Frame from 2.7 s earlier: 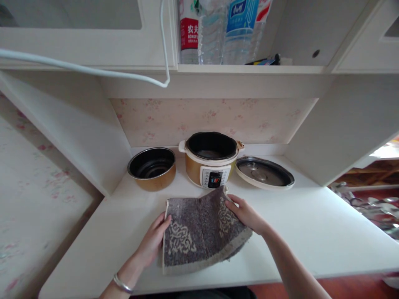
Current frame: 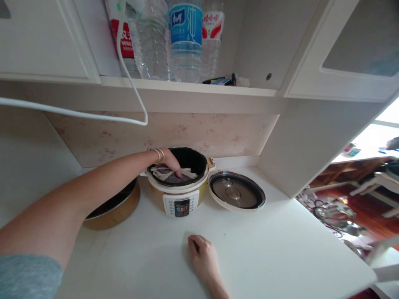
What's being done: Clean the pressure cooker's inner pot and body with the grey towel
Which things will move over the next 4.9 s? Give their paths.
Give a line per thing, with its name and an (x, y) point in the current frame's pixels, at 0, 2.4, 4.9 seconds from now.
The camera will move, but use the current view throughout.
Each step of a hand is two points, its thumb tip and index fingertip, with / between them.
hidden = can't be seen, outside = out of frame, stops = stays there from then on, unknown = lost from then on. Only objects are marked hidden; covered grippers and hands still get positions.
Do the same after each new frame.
grey patterned towel: (175, 175) (195, 161) (175, 174)
left hand: (184, 175)/(186, 172) (198, 162)/(200, 162) (178, 168)/(180, 166)

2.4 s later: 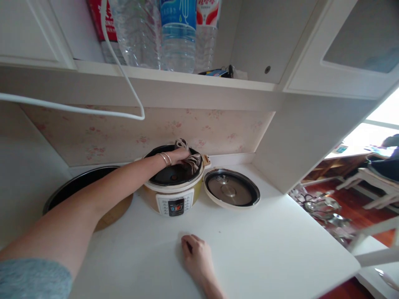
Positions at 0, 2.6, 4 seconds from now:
grey patterned towel: (190, 159) (169, 173) (181, 165)
left hand: (193, 160)/(195, 160) (172, 166)/(174, 165) (186, 162)/(188, 164)

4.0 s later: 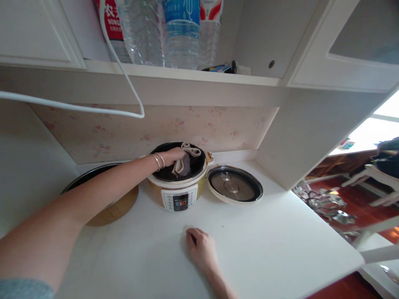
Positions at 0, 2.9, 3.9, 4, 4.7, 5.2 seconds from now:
grey patterned towel: (185, 161) hidden (201, 272) (215, 271) (230, 272) (230, 272)
gold inner pot with black lining: (106, 198) (106, 198) (106, 198) (106, 198) (106, 198) (101, 206)
right hand: (191, 234)/(184, 236) (190, 235)/(184, 236) (242, 258)/(220, 251) (244, 258)/(232, 248) (239, 223)/(240, 209) (113, 229)/(122, 211)

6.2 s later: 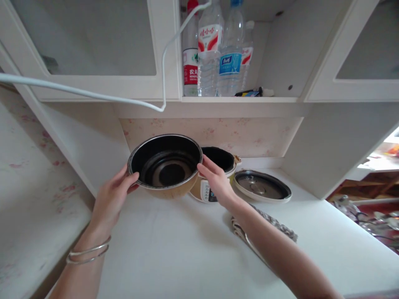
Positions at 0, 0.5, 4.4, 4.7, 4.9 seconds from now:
gold inner pot with black lining: (166, 165) (210, 141) (195, 153) stops
pressure cooker lid: (262, 186) (262, 186) (257, 158) (232, 151) (220, 153)
left hand: (138, 173)/(134, 163) (194, 141)/(193, 136) (189, 163)/(189, 158) stops
right hand: (200, 164)/(197, 153) (236, 139)/(233, 134) (262, 136)/(264, 136) (224, 130)/(228, 129) (207, 137)/(212, 132)

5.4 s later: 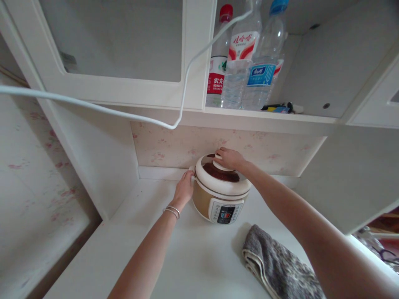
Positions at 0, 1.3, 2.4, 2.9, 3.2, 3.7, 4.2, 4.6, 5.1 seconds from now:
grey patterned towel: (277, 266) (277, 266) (277, 238) (266, 160) (226, 154) (240, 163) (213, 175) (208, 163) (210, 171)
pressure cooker lid: (223, 174) (222, 175) (232, 171) stops
left hand: (191, 177)/(196, 174) (194, 177)/(196, 175) (193, 178)/(195, 175) (193, 178)/(195, 174) (193, 177)/(195, 174) (193, 177)/(195, 174) (193, 187)/(192, 179) (192, 178)/(193, 177) (182, 179)/(186, 182)
right hand: (214, 158)/(217, 154) (220, 165)/(217, 156) (290, 247)/(278, 230) (261, 165)/(262, 160) (228, 155)/(225, 151) (240, 174)/(238, 165) (209, 189)/(202, 174) (198, 171)/(198, 165) (201, 184)/(199, 171)

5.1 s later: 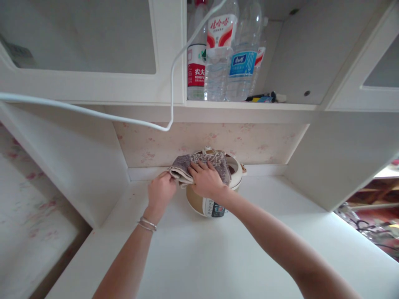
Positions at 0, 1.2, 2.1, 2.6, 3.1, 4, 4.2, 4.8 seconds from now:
grey patterned towel: (198, 167) (216, 143) (221, 170) (232, 171) (226, 170) (216, 168) (230, 167) (231, 175)
left hand: (172, 178)/(176, 180) (211, 147)/(210, 143) (226, 191)/(227, 173) (235, 185)/(244, 174) unknown
right hand: (191, 181)/(188, 168) (252, 239)/(246, 238) (252, 241)/(246, 241) (253, 241)/(247, 241) (253, 241)/(246, 240) (250, 242)/(245, 243) (251, 241)/(245, 242) (248, 242)/(244, 238)

